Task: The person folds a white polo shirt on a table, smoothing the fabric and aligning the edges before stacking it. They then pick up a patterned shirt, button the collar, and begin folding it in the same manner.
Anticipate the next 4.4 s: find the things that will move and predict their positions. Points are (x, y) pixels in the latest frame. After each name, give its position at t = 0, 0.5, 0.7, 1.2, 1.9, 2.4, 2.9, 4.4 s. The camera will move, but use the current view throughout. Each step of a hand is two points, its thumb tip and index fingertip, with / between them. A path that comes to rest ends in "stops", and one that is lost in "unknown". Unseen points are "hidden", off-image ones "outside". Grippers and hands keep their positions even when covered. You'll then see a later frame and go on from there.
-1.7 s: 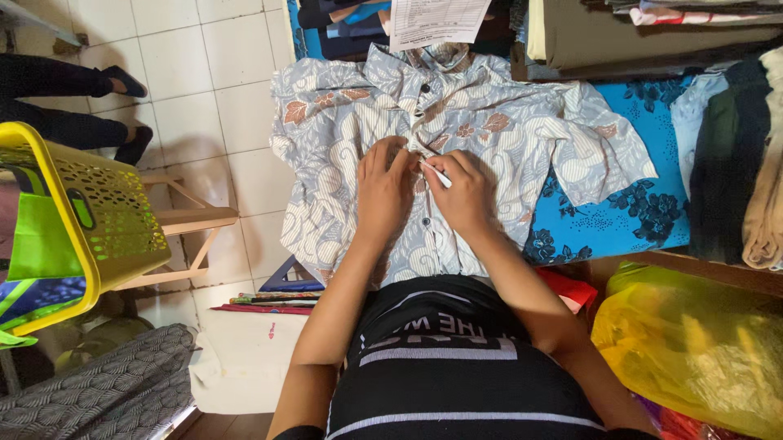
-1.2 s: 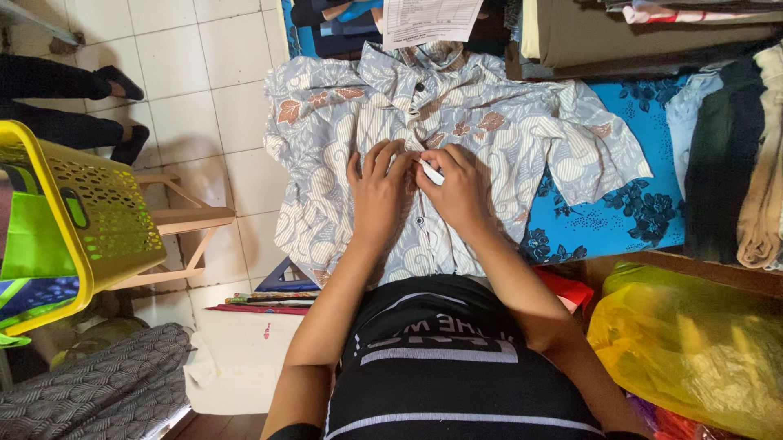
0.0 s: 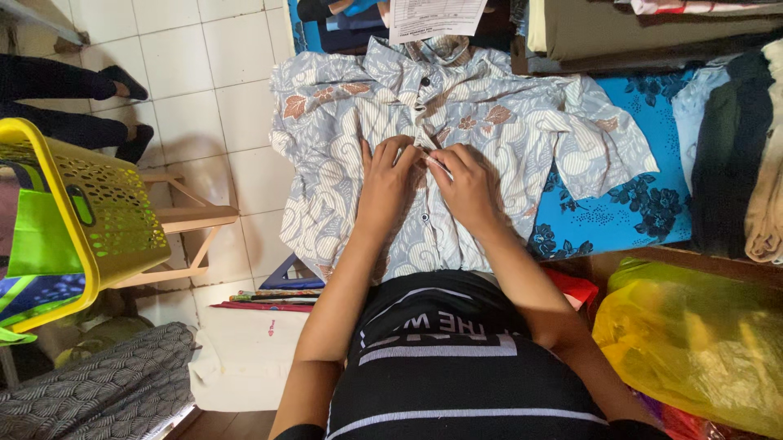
grey and white patterned button-up shirt: (423, 161) (424, 162) (424, 161) (433, 147) (443, 143) (438, 141) stops
left hand: (417, 168)/(417, 153) (415, 163)/(417, 156) (415, 161)/(417, 151) (403, 151)/(400, 121) (439, 199)/(427, 186) (433, 190)/(427, 187) (431, 182)/(427, 181) (431, 193)/(430, 177)
right hand: (430, 163)/(436, 155) (428, 168)/(433, 158) (429, 172)/(427, 158) (491, 152)/(494, 127) (487, 185)/(494, 178) (444, 186)/(451, 179) (440, 188)/(445, 181) (445, 182)/(452, 178)

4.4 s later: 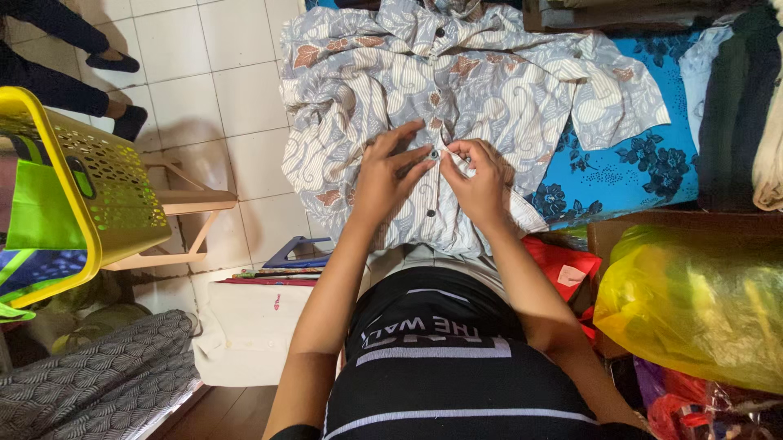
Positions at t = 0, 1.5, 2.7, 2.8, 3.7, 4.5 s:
left hand: (431, 166)/(429, 149) (422, 167)/(428, 153) (424, 160)/(429, 149) (422, 162)/(428, 150) (399, 146)/(387, 112) (418, 193)/(418, 167)
right hand: (445, 156)/(453, 150) (433, 163)/(443, 149) (440, 159)/(448, 157) (440, 160)/(447, 157) (483, 150)/(494, 120) (508, 159)/(515, 155)

